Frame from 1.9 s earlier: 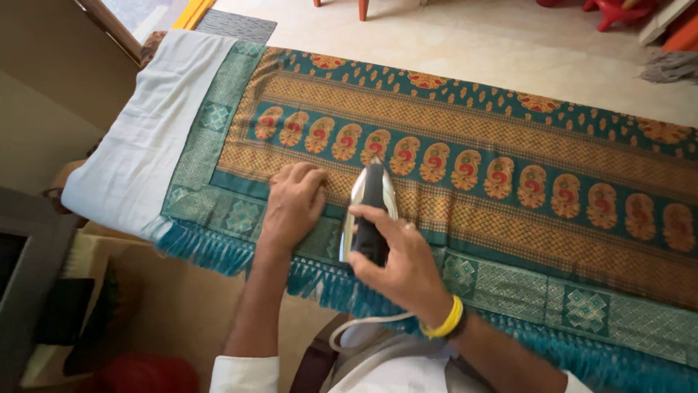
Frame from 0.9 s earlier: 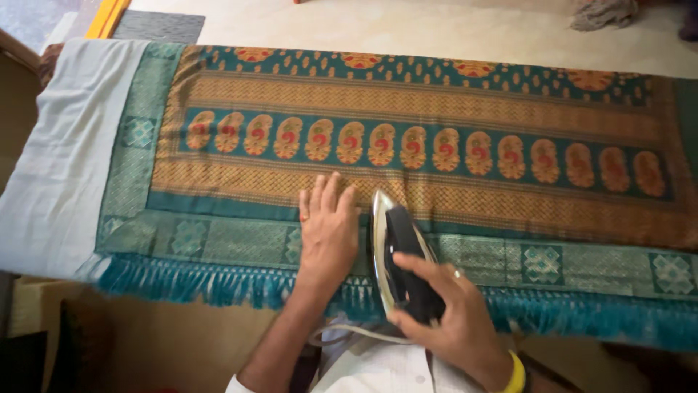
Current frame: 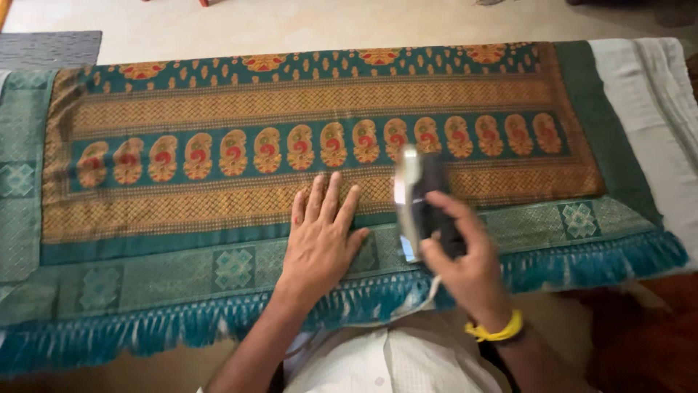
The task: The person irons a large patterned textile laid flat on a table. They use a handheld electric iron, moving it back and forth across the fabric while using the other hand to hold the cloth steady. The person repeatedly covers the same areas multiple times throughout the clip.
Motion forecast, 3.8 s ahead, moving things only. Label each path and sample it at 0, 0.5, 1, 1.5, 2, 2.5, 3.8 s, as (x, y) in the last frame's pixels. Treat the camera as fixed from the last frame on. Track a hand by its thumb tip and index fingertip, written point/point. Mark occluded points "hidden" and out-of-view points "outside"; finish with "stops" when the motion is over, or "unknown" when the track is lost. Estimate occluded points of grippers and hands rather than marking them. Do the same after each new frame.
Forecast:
black and chrome electric iron: (425, 205) (442, 218) (592, 188) (469, 218) (587, 183) (545, 189) (447, 127)
left hand: (366, 229)/(353, 183) (375, 229)/(368, 184) (393, 250)/(391, 202) (215, 211)/(170, 187) (438, 246)/(442, 201) (436, 250)/(440, 204) (354, 100)/(340, 64)
right hand: (427, 242)/(434, 198) (454, 255)/(465, 209) (592, 208)/(636, 184) (489, 248)/(504, 206) (600, 208)/(633, 178) (565, 211)/(586, 176) (468, 148)/(473, 103)

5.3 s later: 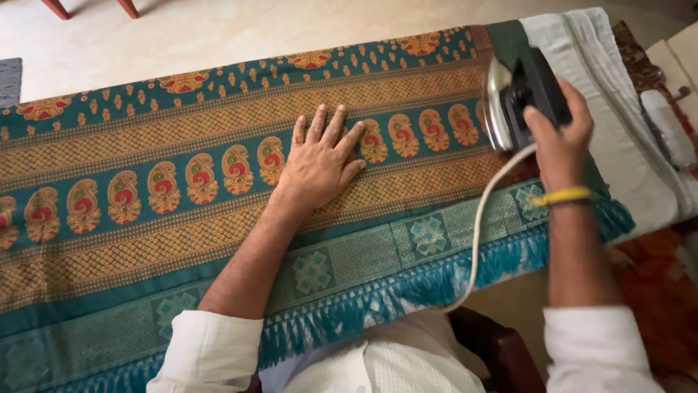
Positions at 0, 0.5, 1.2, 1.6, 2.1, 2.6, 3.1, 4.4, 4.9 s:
black and chrome electric iron: (521, 102) (492, 60) (482, 45) (443, 94) (403, 114) (413, 101) (382, 69) (319, 97) (311, 191)
left hand: (364, 162)/(360, 121) (364, 164)/(360, 121) (363, 162)/(357, 119) (359, 153)/(346, 112) (322, 115)/(302, 78) (314, 103)/(298, 70) (306, 104)/(294, 75) (264, 117)/(256, 90) (263, 130)/(255, 97)
right hand: (530, 110)/(549, 79) (500, 67)/(522, 36) (488, 44)/(506, 18) (458, 103)/(473, 69) (420, 125)/(428, 85) (415, 110)/(435, 77) (386, 69)/(403, 31) (317, 100)/(332, 54) (321, 207)/(330, 156)

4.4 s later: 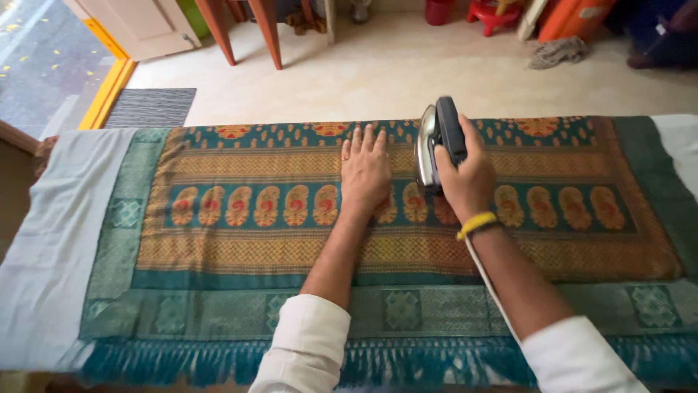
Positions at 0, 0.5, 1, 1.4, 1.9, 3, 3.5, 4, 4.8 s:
black and chrome electric iron: (440, 144) (422, 223) (421, 216) (423, 132) (420, 192) (453, 216) (489, 144) (525, 178) (600, 149)
left hand: (381, 152)/(379, 129) (377, 162)/(376, 134) (378, 192)/(374, 164) (379, 190)/(373, 163) (377, 188)/(370, 161) (395, 204)/(402, 175) (429, 227)/(429, 193) (444, 245)/(441, 199) (510, 237)/(509, 190)
right hand: (438, 146)/(460, 110) (429, 240)/(446, 197) (427, 231)/(444, 188) (426, 139)/(451, 100) (424, 209)/(441, 162) (462, 240)/(472, 192) (486, 157)/(510, 113) (530, 190)/(552, 148) (603, 155)/(633, 118)

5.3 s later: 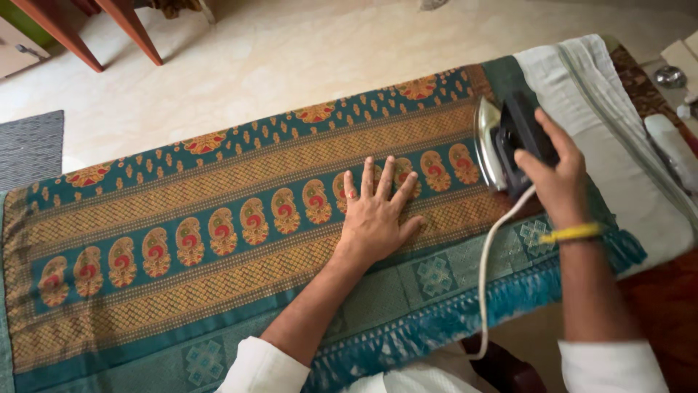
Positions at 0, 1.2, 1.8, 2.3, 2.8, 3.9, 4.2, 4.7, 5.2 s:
black and chrome electric iron: (511, 144) (444, 151) (422, 141) (385, 120) (344, 178) (270, 149) (274, 210) (229, 196) (192, 171)
left hand: (422, 220)/(412, 172) (386, 185)/(371, 149) (307, 177)/(288, 145) (307, 182)/(288, 150) (304, 185)/(288, 156) (267, 136)/(231, 113) (275, 215)/(241, 180) (227, 190)/(191, 159) (186, 156)/(151, 126)
right hand: (520, 156)/(538, 115) (452, 167)/(466, 118) (421, 152)/(448, 109) (384, 120)/(400, 73) (352, 194)/(360, 146) (326, 208)/(318, 185) (319, 209)/(311, 181) (287, 198)/(280, 168) (285, 198)/(277, 168)

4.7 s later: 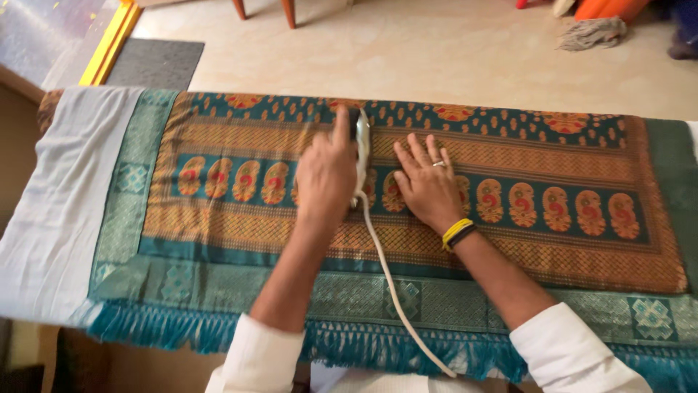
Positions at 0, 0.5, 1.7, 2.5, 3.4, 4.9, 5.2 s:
black and chrome electric iron: (353, 153) (327, 120) (288, 219) (188, 212) (133, 190) (187, 139) (193, 137)
left hand: (353, 147)/(336, 109) (329, 105)/(312, 69) (283, 222)/(270, 181) (180, 207)/(155, 169) (122, 177)/(90, 149) (180, 127)/(155, 92) (185, 124)/(156, 93)
right hand: (397, 173)/(398, 144) (394, 172)/(396, 143) (332, 220)/(325, 187) (295, 238)/(284, 205) (295, 243)/(280, 212) (300, 209)/(290, 183) (298, 208)/(288, 182)

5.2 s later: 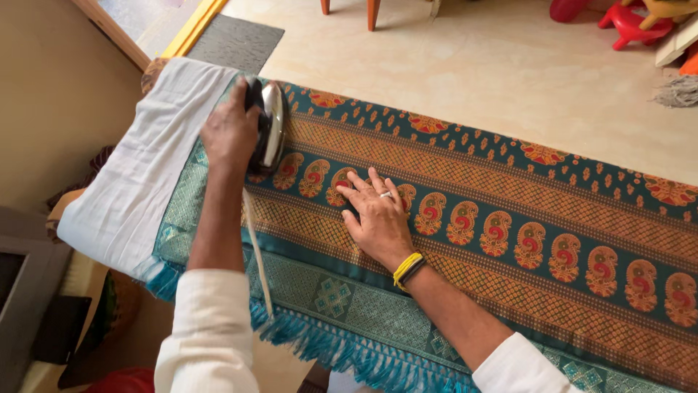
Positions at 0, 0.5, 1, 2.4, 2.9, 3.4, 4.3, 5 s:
black and chrome electric iron: (262, 126) (264, 108) (230, 94) (295, 113) (394, 143) (435, 223) (503, 197) (462, 213)
left hand: (258, 112)/(239, 80) (255, 92)/(239, 64) (220, 79)/(205, 51) (294, 94)/(281, 63) (396, 125)/(389, 97) (441, 221)/(436, 176) (512, 176)/(512, 153) (471, 190)/(469, 160)
right hand: (346, 212)/(340, 185) (342, 211)/(338, 187) (342, 213)/(338, 189) (432, 175)/(446, 153) (463, 177)/(478, 154) (488, 173)/(487, 155) (604, 197)/(604, 179) (580, 201)/(583, 191)

